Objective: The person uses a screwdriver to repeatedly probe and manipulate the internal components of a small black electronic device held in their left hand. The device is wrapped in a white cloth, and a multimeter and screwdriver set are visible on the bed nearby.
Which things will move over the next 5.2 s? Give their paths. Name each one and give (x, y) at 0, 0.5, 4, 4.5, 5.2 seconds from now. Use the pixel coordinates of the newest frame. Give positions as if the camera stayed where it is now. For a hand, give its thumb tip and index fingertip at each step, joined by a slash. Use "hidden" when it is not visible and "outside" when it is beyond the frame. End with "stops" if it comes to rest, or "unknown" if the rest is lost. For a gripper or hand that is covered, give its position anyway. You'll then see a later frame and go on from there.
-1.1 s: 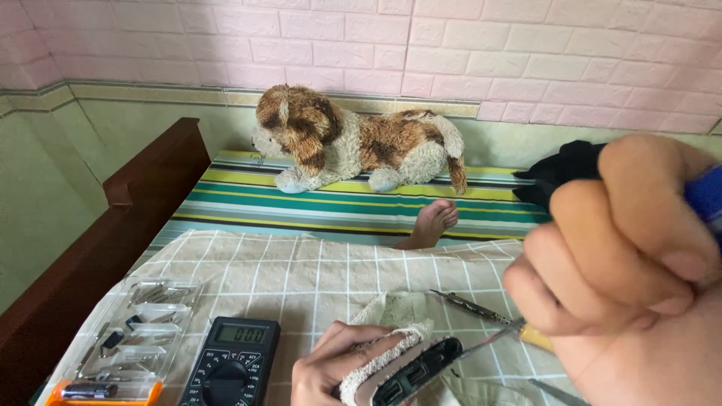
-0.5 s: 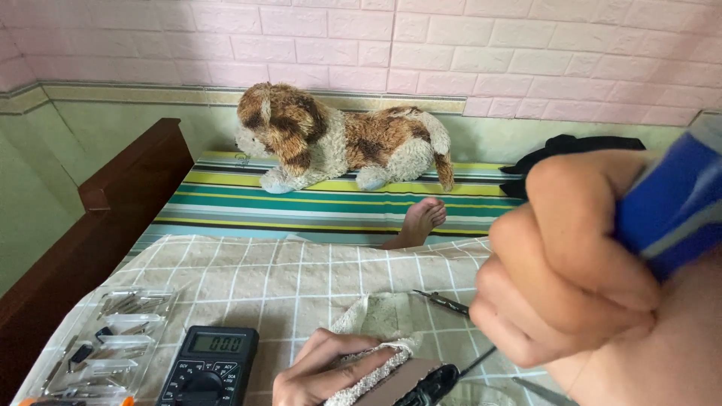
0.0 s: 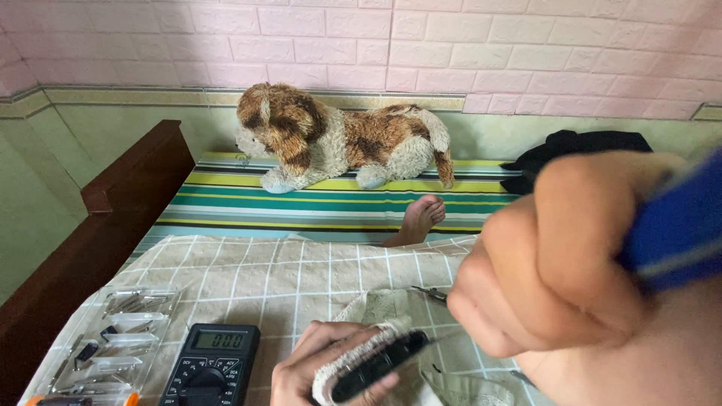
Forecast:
blue-handled screwdriver: (628, 236) (526, 323) hidden hidden (721, 247)
black and rose-gold power bank: (378, 367) (397, 376) (394, 379) (406, 387) (367, 338)
white terry cloth: (352, 359) (364, 368) (364, 370) (366, 377) (325, 373)
left hand: (388, 372)/(385, 337) (383, 379)/(387, 347) (395, 380)/(393, 339) (387, 375)/(399, 349) (393, 359)/(378, 352)

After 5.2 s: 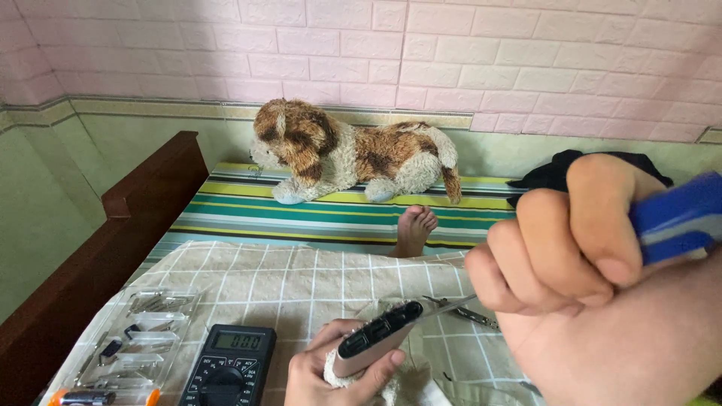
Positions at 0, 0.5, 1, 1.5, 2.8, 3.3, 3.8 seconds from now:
blue-handled screwdriver: (675, 220) (674, 208) (704, 221) (659, 255) (640, 207) hidden hidden
black and rose-gold power bank: (377, 336) (392, 356) (394, 359) (396, 361) (380, 339) (404, 373) (404, 376)
white terry cloth: (336, 368) (364, 356) (367, 356) (367, 358) (340, 368) (369, 364) (368, 367)
left hand: (402, 356)/(388, 350) (411, 368)/(398, 338) (412, 371)/(397, 337) (414, 372)/(400, 338) (403, 359)/(396, 349) (404, 381)/(400, 338) (397, 385)/(399, 340)
right hand: (656, 194)/(623, 273) (668, 176)/(621, 262) (677, 177)/(660, 268) (614, 209)/(606, 264) (601, 192)/(614, 245) unknown

